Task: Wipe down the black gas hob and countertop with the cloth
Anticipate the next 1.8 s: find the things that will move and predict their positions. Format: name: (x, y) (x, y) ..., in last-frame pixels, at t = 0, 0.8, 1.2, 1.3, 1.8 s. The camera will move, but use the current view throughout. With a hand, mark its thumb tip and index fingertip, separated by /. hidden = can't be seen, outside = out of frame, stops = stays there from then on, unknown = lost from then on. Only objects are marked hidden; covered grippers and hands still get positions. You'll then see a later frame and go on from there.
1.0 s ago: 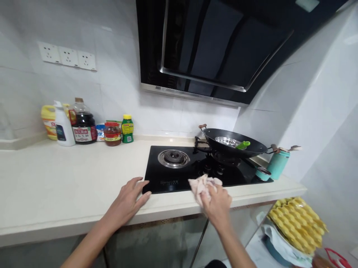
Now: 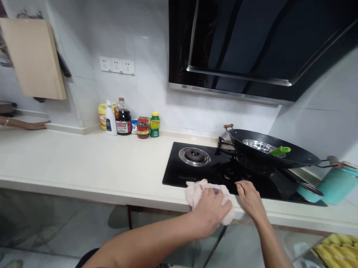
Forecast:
pale pink cloth: (206, 198) (154, 198) (108, 193) (106, 192) (102, 185)
left hand: (221, 221)/(227, 203) (159, 220)/(168, 200) (97, 208)/(113, 183) (97, 209)/(108, 182) (106, 180)/(101, 170)

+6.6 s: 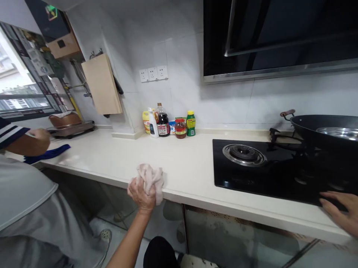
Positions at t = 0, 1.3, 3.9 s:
pale pink cloth: (150, 182) (243, 177) (226, 163)
left hand: (151, 184)/(143, 176) (246, 173)/(242, 163) (231, 158)/(221, 150)
right hand: (323, 202)/(321, 197) (321, 193)/(314, 187) outside

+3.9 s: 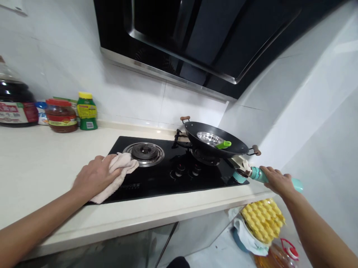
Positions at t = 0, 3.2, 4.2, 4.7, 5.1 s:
pale pink cloth: (116, 173) (128, 186) outside (8, 255) (168, 218)
tall teal canister: (275, 179) (277, 222) stops
left hand: (121, 167)/(115, 157) (140, 176)/(137, 170) outside (15, 249)/(9, 230) (173, 237)/(169, 210)
right hand: (267, 182)/(259, 170) (216, 193)/(220, 185) (197, 194)/(196, 191) unknown

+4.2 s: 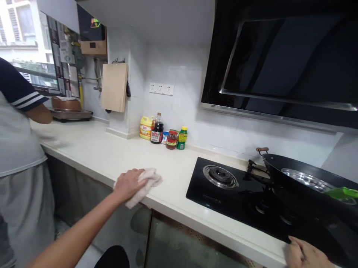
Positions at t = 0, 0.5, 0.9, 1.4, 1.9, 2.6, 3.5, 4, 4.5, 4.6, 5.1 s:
pale pink cloth: (141, 186) (166, 202) (254, 243) (197, 215) (134, 181) (237, 234) (199, 222) (240, 259) (296, 249) (306, 247) (286, 247)
left hand: (146, 179)/(145, 172) (168, 200)/(165, 190) outside/(254, 236) (201, 224)/(199, 202) (134, 174)/(130, 168) (240, 258)/(238, 227) (205, 219)/(200, 206) (215, 232)/(216, 212) (175, 185)/(175, 182) (177, 188)/(176, 185) (177, 189)/(177, 187)

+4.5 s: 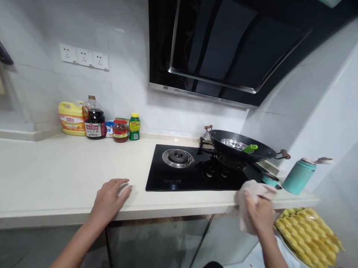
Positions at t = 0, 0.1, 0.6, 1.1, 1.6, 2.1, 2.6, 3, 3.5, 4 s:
pale pink cloth: (231, 195) (236, 191) (226, 197) (169, 203) (217, 199) (234, 202) (172, 203) (169, 207) (206, 207) (125, 214)
left hand: (130, 187)/(130, 183) (133, 189)/(132, 186) (134, 190)/(134, 187) (133, 191)/(133, 187) (133, 191)/(133, 189) (135, 190)/(134, 189) (154, 211)/(156, 192) (169, 233)/(171, 199) (216, 217)/(215, 202) (128, 236)/(135, 205)

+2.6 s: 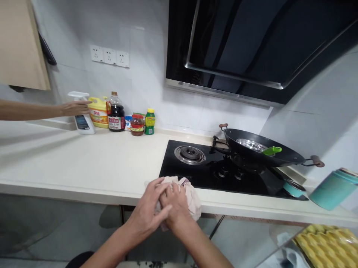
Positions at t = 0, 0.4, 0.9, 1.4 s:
pale pink cloth: (182, 197) (179, 201) (216, 206) (138, 201)
left hand: (164, 202)/(167, 185) (177, 225)/(181, 193) (226, 218)/(226, 203) (141, 221)/(148, 195)
right hand: (158, 210)/(157, 191) (230, 184)/(229, 180) (233, 188)/(231, 187) (234, 190)/(231, 188)

